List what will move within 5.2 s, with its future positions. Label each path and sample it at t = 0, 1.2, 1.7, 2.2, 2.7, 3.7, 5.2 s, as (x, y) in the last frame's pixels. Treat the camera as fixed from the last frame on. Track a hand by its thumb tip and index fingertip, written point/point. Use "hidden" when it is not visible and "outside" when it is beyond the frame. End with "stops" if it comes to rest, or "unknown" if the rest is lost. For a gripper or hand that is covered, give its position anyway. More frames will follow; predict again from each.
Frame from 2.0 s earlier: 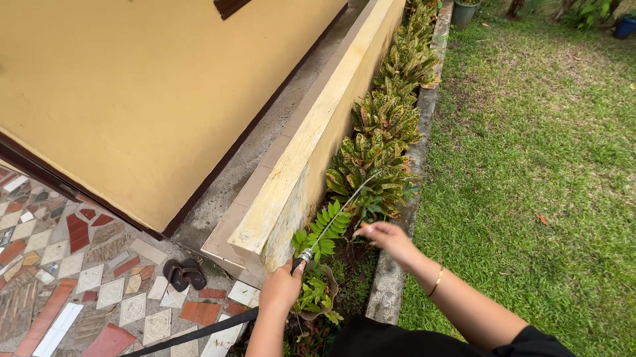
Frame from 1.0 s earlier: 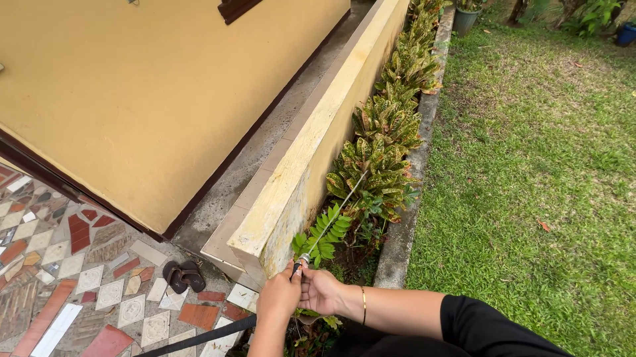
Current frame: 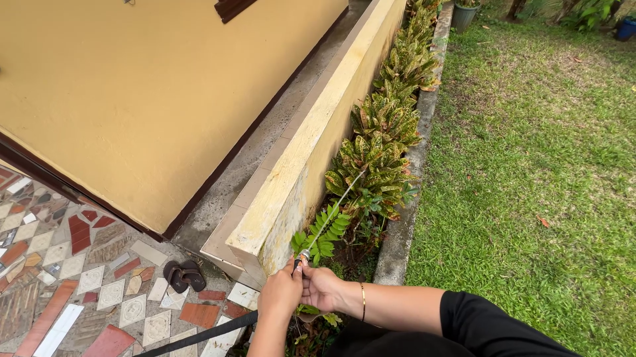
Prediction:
black garden hose with metal nozzle: (300, 260) (301, 235) (299, 232) (298, 232) (299, 230) (300, 219) (294, 181)
left hand: (297, 272)/(292, 262) (295, 247)/(292, 236) (294, 247)/(291, 232) (293, 246)/(290, 232) (294, 245)/(291, 232) (296, 233)/(293, 220) (289, 196)/(287, 184)
right hand: (303, 267)/(294, 276) (305, 241)/(294, 251) (303, 240)/(292, 249) (302, 240)/(291, 248) (302, 239)/(292, 247) (303, 228)/(293, 237) (298, 187)/(288, 201)

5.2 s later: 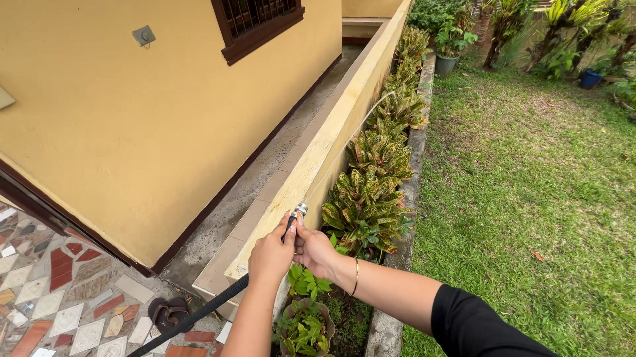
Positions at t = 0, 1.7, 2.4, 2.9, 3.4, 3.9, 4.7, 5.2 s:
black garden hose with metal nozzle: (296, 215) (288, 227) stops
left hand: (292, 231)/(290, 218) (285, 243)/(282, 230) stops
right hand: (299, 221)/(289, 235) (291, 232)/(283, 247) (294, 228)/(285, 240) (294, 232)/(283, 244) stops

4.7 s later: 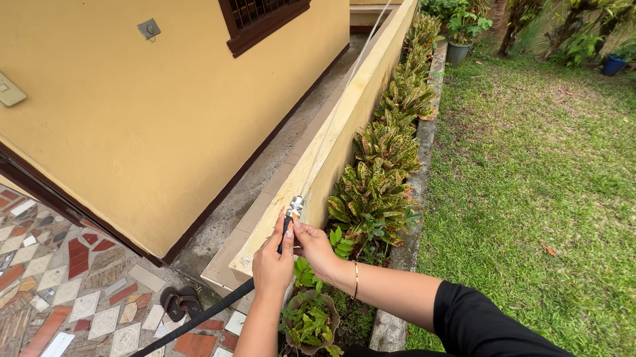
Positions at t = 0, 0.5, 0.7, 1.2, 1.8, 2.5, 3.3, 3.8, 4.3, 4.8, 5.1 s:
black garden hose with metal nozzle: (292, 212) (290, 212) (290, 214) (296, 244) (293, 228) (303, 250) (296, 233) stops
left hand: (289, 235)/(284, 215) (288, 235)/(282, 217) (287, 236)/(282, 217) (291, 258)/(289, 246) (291, 252)/(285, 230) (298, 267)/(295, 251) (294, 255)/(289, 237) (293, 254)/(287, 234) stops
right hand: (296, 225)/(285, 233) (294, 225)/(284, 235) (293, 227)/(283, 236) (299, 253)/(288, 262) (298, 242)/(288, 249) (305, 260)/(295, 270) (300, 251)/(289, 253) stops

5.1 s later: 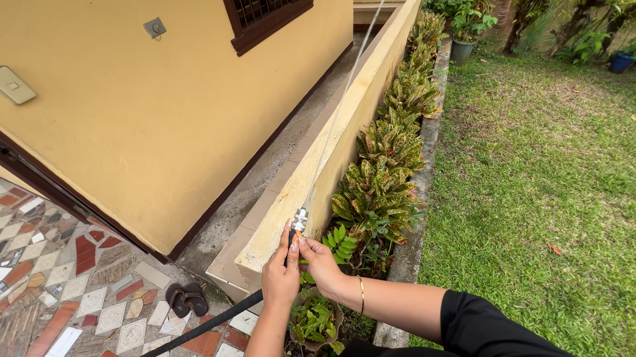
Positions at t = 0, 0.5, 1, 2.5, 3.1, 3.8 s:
black garden hose with metal nozzle: (297, 224) (296, 225) (297, 226) (302, 247) (307, 261) (310, 278)
left hand: (294, 247)/(289, 227) (294, 247)/(288, 227) (295, 248)/(289, 229) (300, 268)/(295, 249) (304, 278)/(300, 260) (305, 294)/(303, 278)
right hand: (300, 242)/(289, 247) (300, 243)/(289, 247) (300, 243)/(290, 248) (304, 263)/(294, 268) (308, 275)/(298, 283) (312, 289)/(302, 295)

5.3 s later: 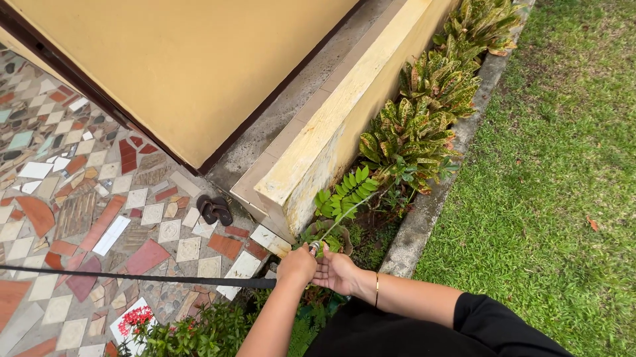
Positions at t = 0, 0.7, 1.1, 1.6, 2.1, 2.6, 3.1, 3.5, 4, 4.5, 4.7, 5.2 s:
black garden hose with metal nozzle: (312, 250) (284, 267) (281, 268) (280, 266) (293, 245) (295, 219) (288, 218) (283, 221) (280, 227) stops
left hand: (310, 251)/(306, 251) (280, 273)/(280, 274) (276, 273)/(276, 277) (281, 270)/(275, 267) (290, 248)/(285, 249) (293, 221)/(291, 223) (286, 216)/(283, 218) (281, 219)/(279, 220) (277, 227)/(275, 227) stops
right hand: (324, 246)/(308, 263) (307, 292)/(298, 298) (303, 294)/(295, 300) (299, 287)/(294, 292) (300, 242)/(290, 252) (300, 220)/(293, 224) (290, 226)/(287, 226) (285, 226)/(286, 225) (282, 233)/(278, 231) stops

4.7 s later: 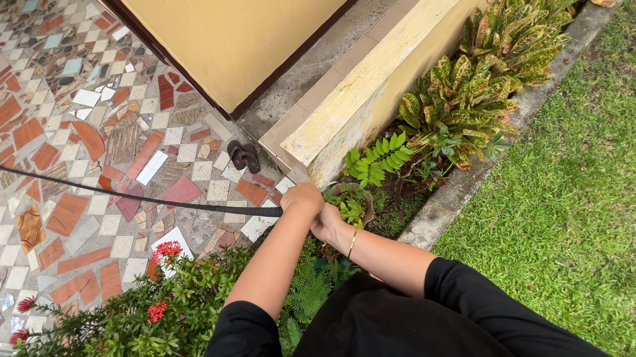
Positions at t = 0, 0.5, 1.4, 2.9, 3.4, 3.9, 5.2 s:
black garden hose with metal nozzle: (313, 198) (314, 198) (323, 198) (337, 194) stops
left hand: (309, 200)/(308, 199) (310, 199)/(309, 199) (320, 201)/(316, 201) (337, 192)/(331, 194) stops
right hand: (314, 205)/(311, 201) (314, 205)/(312, 203) (320, 208)/(318, 205) (336, 198)/(325, 198) stops

